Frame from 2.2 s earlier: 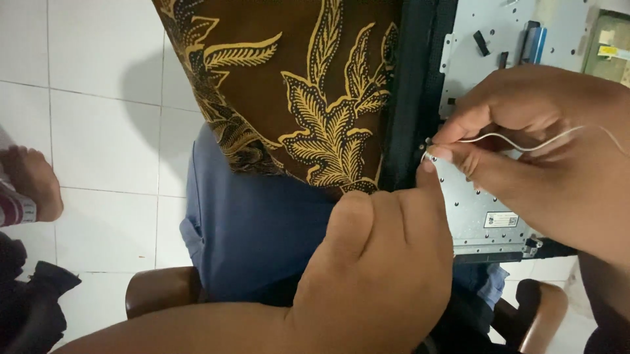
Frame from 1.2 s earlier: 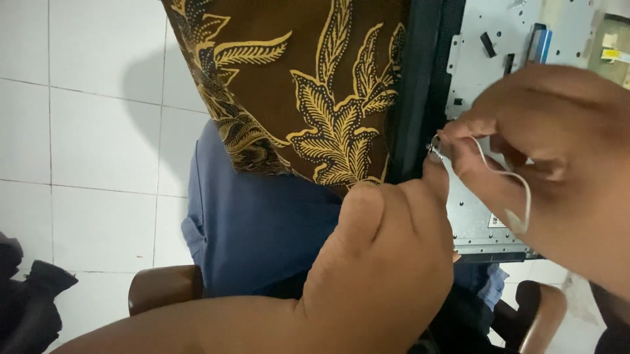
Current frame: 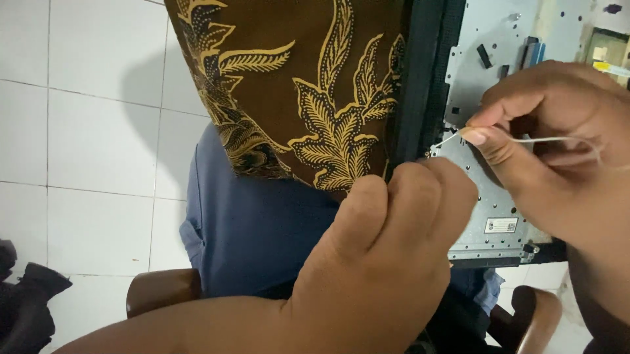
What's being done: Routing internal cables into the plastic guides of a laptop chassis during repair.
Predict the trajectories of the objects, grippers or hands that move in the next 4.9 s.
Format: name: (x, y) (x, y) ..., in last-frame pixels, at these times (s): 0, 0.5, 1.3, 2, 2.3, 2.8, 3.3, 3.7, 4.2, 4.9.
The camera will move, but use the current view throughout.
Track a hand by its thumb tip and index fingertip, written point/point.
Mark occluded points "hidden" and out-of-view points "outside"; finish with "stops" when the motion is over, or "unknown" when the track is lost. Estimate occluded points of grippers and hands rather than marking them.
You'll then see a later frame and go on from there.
thin white cable: (455, 136) (500, 140) (517, 126) (500, 127) (492, 133) (496, 141) (490, 149) (498, 120) (465, 99) (465, 100)
left hand: (420, 213)/(428, 167) (429, 217)/(441, 153) (450, 155)/(446, 160) (449, 143)/(437, 160) (448, 132)/(454, 130) (449, 147)/(453, 118) (456, 129)/(443, 129) (447, 129)/(451, 126) (439, 130)/(436, 150) (437, 133)/(433, 154)
right hand: (465, 123)/(479, 130) (458, 126)/(476, 130) (464, 109)/(493, 119) (468, 113)/(485, 114) (468, 132)/(479, 118) (465, 139)/(457, 122) (469, 142)/(464, 134) (482, 115)/(484, 117) (482, 90)/(489, 86) (505, 117)/(512, 112)

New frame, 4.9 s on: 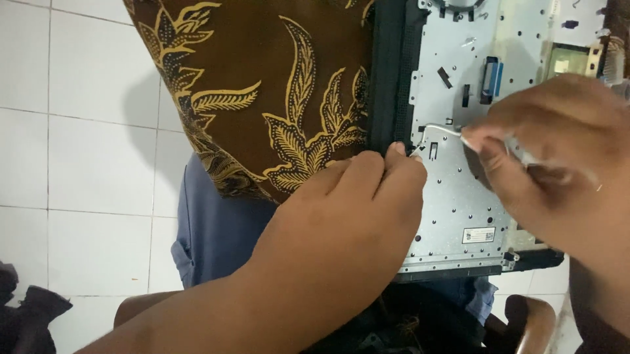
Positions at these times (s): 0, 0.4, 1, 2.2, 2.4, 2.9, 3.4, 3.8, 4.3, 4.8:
thin white cable: (433, 126) (454, 126) (445, 112) (449, 94) (450, 97) (449, 96) (456, 109) (463, 111) (430, 104) (442, 82)
left hand: (401, 165)/(400, 184) (435, 185)/(432, 164) (427, 167)/(426, 153) (424, 169)/(435, 149) (425, 165)/(437, 147) (426, 169)/(437, 146) (450, 125)/(455, 112) (430, 91)/(417, 114) (471, 84)/(465, 89) (477, 100)/(472, 91)
right hand: (470, 141)/(477, 136) (468, 119)/(470, 123) (456, 90)/(457, 97) (483, 59)/(488, 72) (493, 117)/(481, 111) (490, 124)/(493, 112) (512, 149)/(475, 128) (521, 148)/(495, 133) (563, 105)/(550, 131) (537, 27)/(528, 31)

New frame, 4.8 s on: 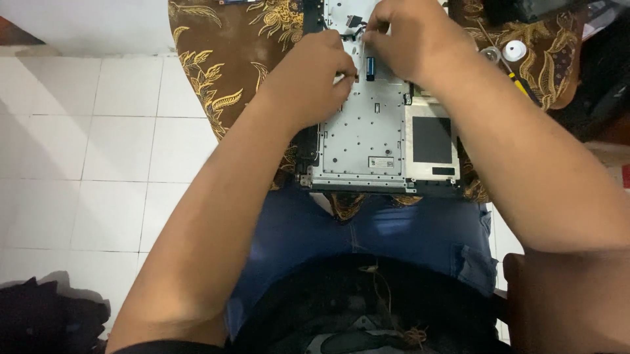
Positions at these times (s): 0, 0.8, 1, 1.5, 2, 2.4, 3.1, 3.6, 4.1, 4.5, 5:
thin white cable: (342, 77) (333, 94) stops
thin black cable: hidden hidden hidden hidden (300, 157) (324, 161) (352, 175) (337, 173) stops
left hand: (350, 76)/(355, 76) (278, 136)/(271, 155) (308, 146)/(276, 167) (305, 154)/(299, 165) (293, 164)/(296, 156) (292, 179)/(286, 156) (286, 165)/(283, 159) (279, 149)/(277, 163) (294, 157)/(292, 164) (299, 163)/(298, 164) (301, 170)/(303, 162)
right hand: (368, 36)/(373, 40) (420, 186)/(420, 171) (406, 197)/(407, 183) (338, 155)/(321, 148) (312, 156)/(314, 157) (334, 161)/(329, 153) (364, 211)/(327, 183) (339, 208)/(325, 180) (344, 192)/(326, 175) (340, 173)/(345, 176) (343, 169)/(337, 168)

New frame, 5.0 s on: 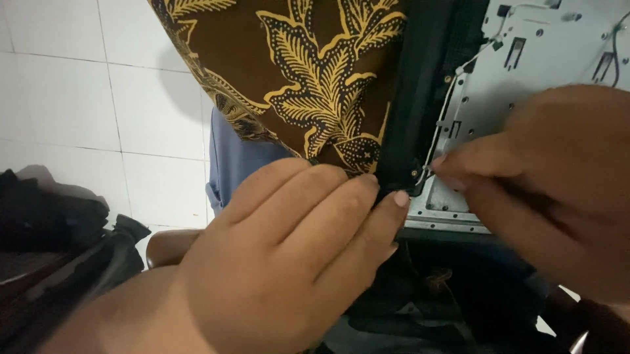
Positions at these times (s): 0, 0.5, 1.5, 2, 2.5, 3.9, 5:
thin black cable: (429, 174) (421, 189) (456, 171) (447, 173) (444, 171) (446, 178) (416, 179)
left hand: (397, 238)/(398, 205) (395, 203)/(402, 207) (414, 211)/(406, 206) (423, 210)/(401, 217) (420, 225)/(416, 210) (419, 228)/(414, 205) (437, 233)/(408, 220)
right hand: (453, 182)/(435, 166) (458, 207)/(418, 186) (466, 215)/(430, 190) (460, 213)/(425, 188) (474, 184)/(426, 189) (477, 222)/(437, 196) (488, 172)/(431, 175)

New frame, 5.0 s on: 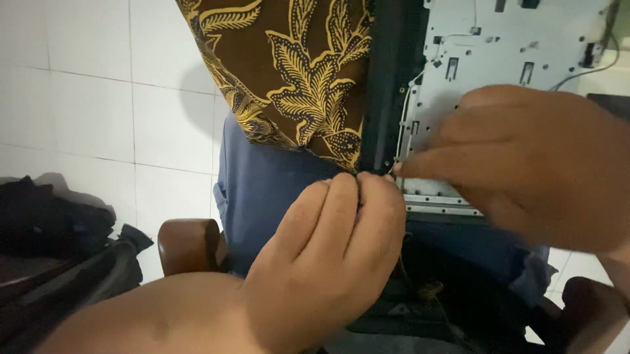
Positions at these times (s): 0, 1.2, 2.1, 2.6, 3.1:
thin black cable: (396, 174) (416, 147) (423, 152) (418, 157) (404, 160)
left hand: (400, 197)/(381, 192) (406, 190)/(399, 185) (403, 189)/(400, 177) (406, 191)/(399, 180) (420, 200)/(398, 181)
right hand: (453, 169)/(407, 170) (440, 156)/(413, 168) (454, 164)/(422, 169) (439, 178)/(417, 166) (446, 174)/(413, 162)

